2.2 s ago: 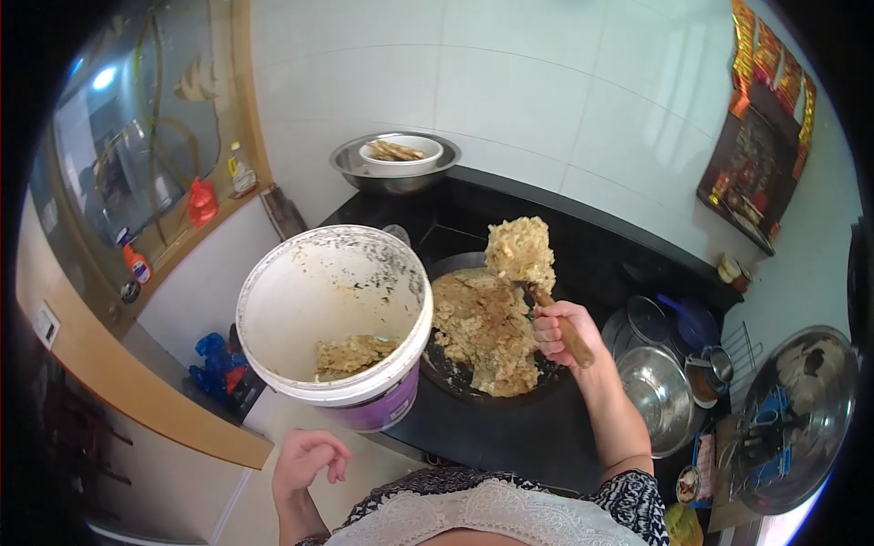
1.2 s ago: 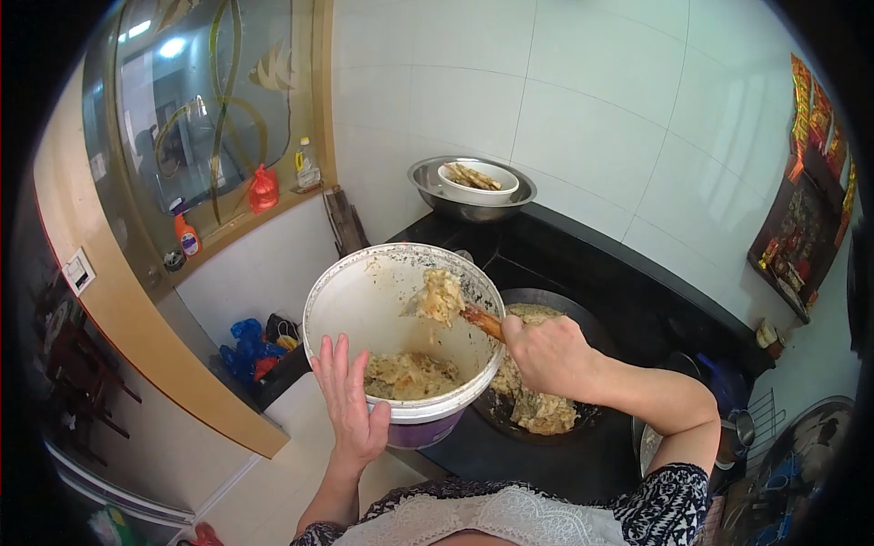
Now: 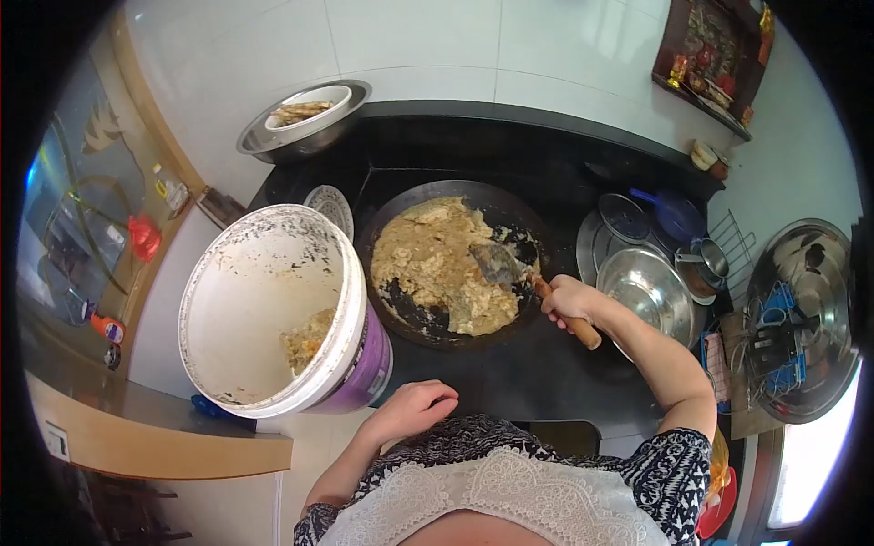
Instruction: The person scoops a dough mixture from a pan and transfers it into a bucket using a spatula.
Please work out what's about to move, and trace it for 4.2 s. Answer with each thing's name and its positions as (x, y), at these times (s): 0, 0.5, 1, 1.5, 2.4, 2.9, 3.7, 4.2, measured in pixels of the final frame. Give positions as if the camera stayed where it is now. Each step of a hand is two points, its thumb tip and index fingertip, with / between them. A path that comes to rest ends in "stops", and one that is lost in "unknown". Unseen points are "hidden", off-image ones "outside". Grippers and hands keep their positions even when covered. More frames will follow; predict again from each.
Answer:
metal spatula with wooden handle: (530, 280) (532, 314) (508, 310) (476, 316) (459, 325) (479, 302) (314, 229) (373, 188)
left hand: (456, 405)/(459, 396) (428, 412)/(419, 428) (432, 396)/(428, 400) (430, 399)/(429, 399) (427, 395)/(427, 398) (428, 392)/(428, 401) (333, 440)/(376, 417) (281, 453)/(324, 404)
right hand: (548, 308)/(552, 309) (542, 340)/(542, 342) (517, 338)/(518, 337) (478, 336)/(483, 337) (472, 333)/(474, 333) (490, 306)/(491, 306) (357, 264)/(347, 261) (424, 252)/(412, 242)

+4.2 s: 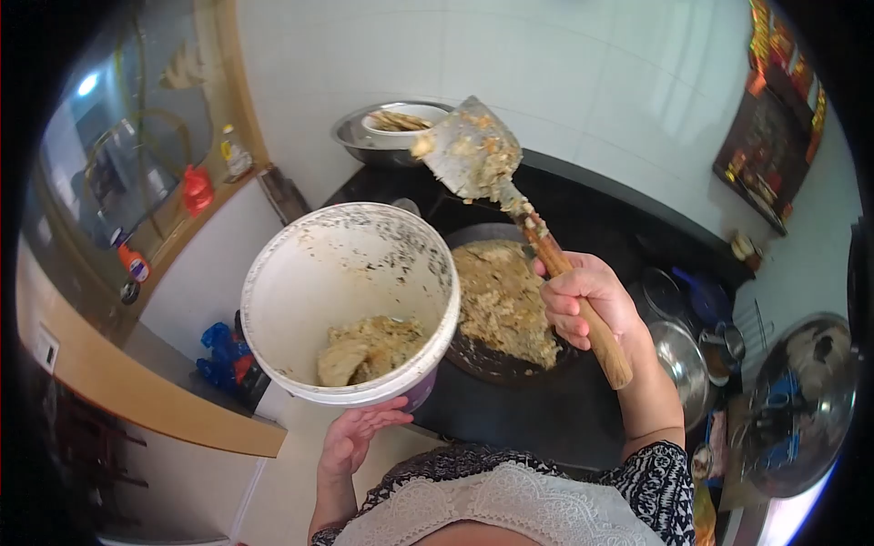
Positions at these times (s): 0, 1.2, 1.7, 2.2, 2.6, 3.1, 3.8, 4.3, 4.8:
metal spatula with wooden handle: (527, 221) (507, 344) (497, 329) (488, 331) (490, 333) (517, 322) (519, 317) (492, 331) (499, 316)
left hand: (349, 442)/(396, 403) (474, 416)/(475, 421) (476, 410)/(478, 415) (472, 411)/(473, 415) (473, 415)/(475, 419) (473, 402)/(477, 407) (477, 397)/(482, 402) stops
right hand: (560, 285)/(545, 274) (504, 350)/(505, 349) (494, 328)/(496, 328) (487, 326)/(492, 328) (488, 333)/(490, 337) (538, 345)/(533, 345) (541, 336)/(541, 338) (481, 347)/(491, 350) (503, 335)/(514, 339)

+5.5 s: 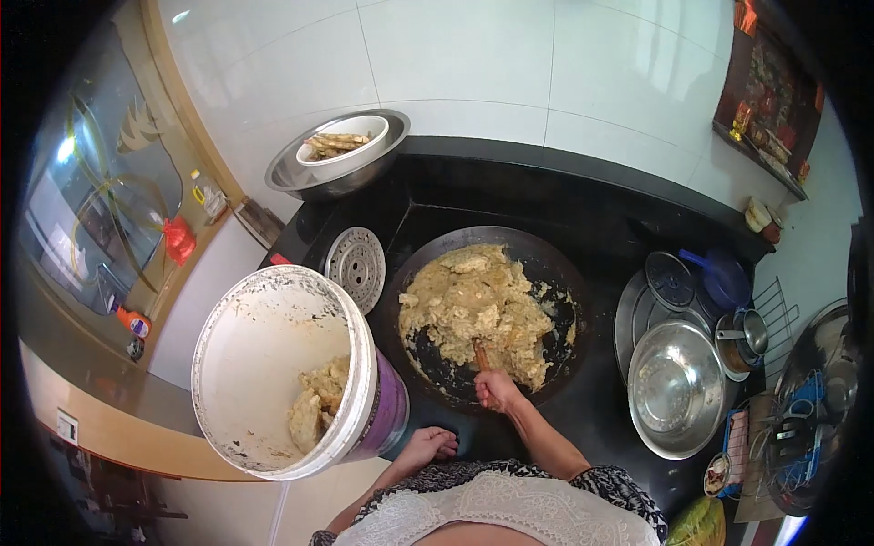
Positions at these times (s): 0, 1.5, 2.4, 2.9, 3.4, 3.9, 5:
metal spatula with wooden handle: (481, 354) (496, 303) (307, 327) (489, 312) (490, 366) (484, 379) (428, 315)
left hand: (451, 434)/(458, 438) (254, 472)/(247, 449) (250, 481)/(249, 463) (251, 483)/(256, 466) (413, 521)/(422, 507) (442, 469)/(441, 466) (444, 456)/(446, 458)
right hand: (480, 378)/(487, 383) (541, 366)/(550, 371) (412, 434)/(418, 420) (523, 397)/(529, 398) (517, 407)/(530, 406) (517, 369)/(532, 348) (454, 334)/(455, 326)

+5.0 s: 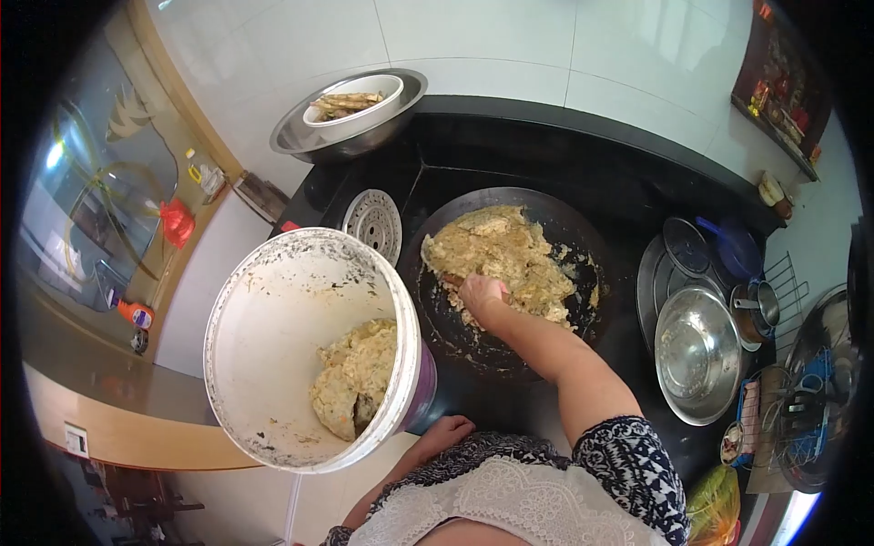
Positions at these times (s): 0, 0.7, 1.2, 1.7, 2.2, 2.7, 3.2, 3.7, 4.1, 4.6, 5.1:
metal spatula with wooden handle: (452, 280) (532, 309) (556, 353) (510, 371) (515, 348) (512, 346) (504, 348) (506, 368) (509, 356) (491, 323) (492, 306)
left hand: (476, 427)/(477, 429) (478, 436)/(483, 438) (487, 440)/(492, 442) (560, 392)/(568, 365) (548, 379)/(554, 360) (521, 399)/(529, 396) (514, 426)/(522, 423) (500, 426)/(507, 424) (498, 430)/(504, 429) (487, 426)/(493, 424) (479, 436)/(485, 436)
right hand: (480, 298)/(480, 291) (544, 329)/(553, 350) (561, 365)/(555, 369) (529, 344)/(520, 358) (523, 348)/(522, 358) (518, 357)/(531, 361) (504, 354)/(513, 360) (508, 375)/(513, 380) (509, 374)/(517, 380) (488, 332)/(496, 338) (495, 326)/(500, 329)

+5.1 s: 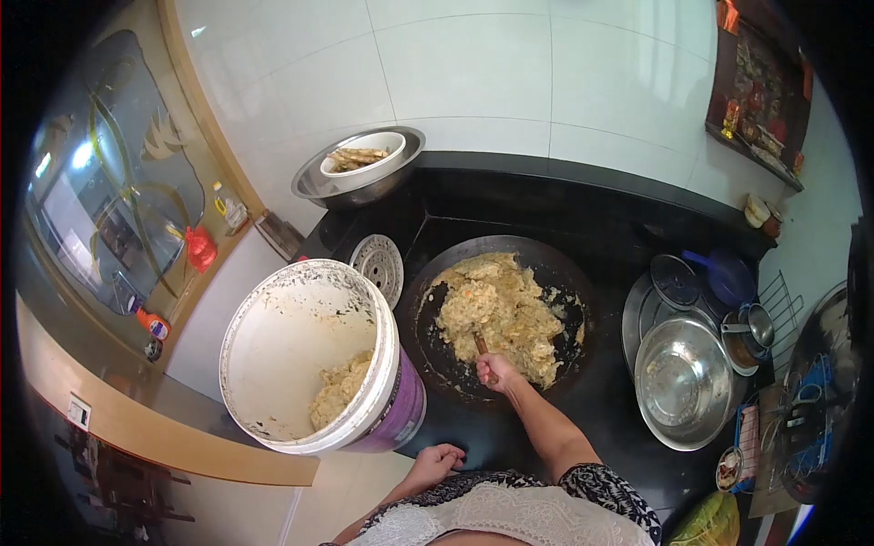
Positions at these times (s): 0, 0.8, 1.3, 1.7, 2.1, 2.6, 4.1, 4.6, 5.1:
metal spatula with wooden handle: (479, 340) (525, 320) (396, 268) (336, 337) (352, 310) (325, 322) (545, 375) (536, 353) (544, 357)
left hand: (459, 454)/(465, 456) (321, 503)/(337, 505) (281, 433)/(277, 420) (280, 435)/(286, 435) (282, 432)/(291, 431) (281, 431)/(292, 429) (509, 302)/(506, 340) (529, 300)/(526, 328) (554, 367)/(551, 382)
right hand: (482, 359)/(486, 361) (542, 336)/(540, 342) (486, 335)/(470, 342) (410, 396)/(420, 383) (429, 397)/(439, 390) (451, 367)/(412, 326) (536, 351)/(517, 360) (537, 341)/(522, 348) (547, 372)/(538, 369)

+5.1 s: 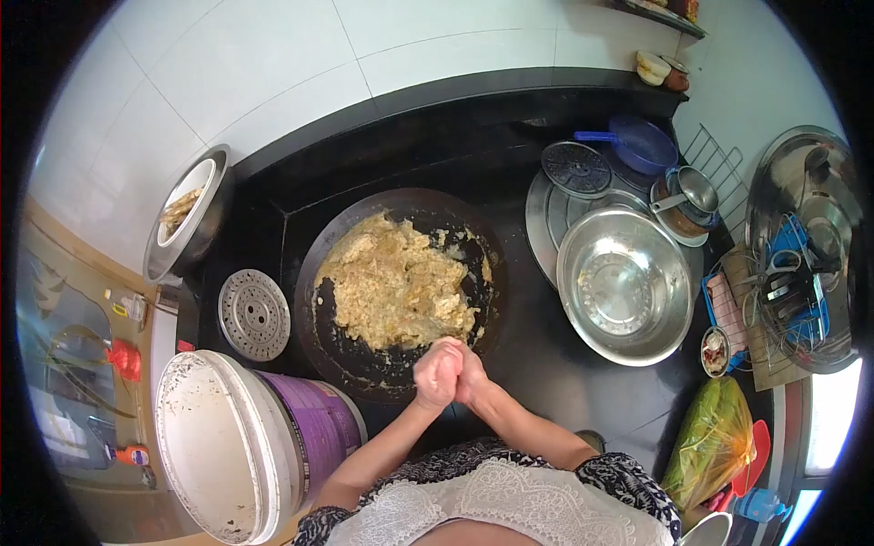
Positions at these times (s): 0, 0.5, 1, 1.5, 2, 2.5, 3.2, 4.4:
metal spatula with wooden handle: (440, 336) (446, 352) (458, 348) (465, 356) (462, 361) (329, 318) (197, 395) (457, 308)
left hand: (448, 353)/(455, 368) (468, 396)/(462, 368) (421, 445)/(425, 440) (427, 442)/(427, 437) (425, 442)/(426, 439) (427, 448)/(425, 443) (425, 453)/(425, 447) (402, 457)/(403, 456)
right hand: (458, 342)/(444, 345) (446, 359)/(460, 373) (481, 369)/(482, 369) (488, 385)/(495, 391) (500, 389)/(508, 392) (438, 387)/(457, 382) (294, 432)/(276, 406) (504, 352)/(507, 338)

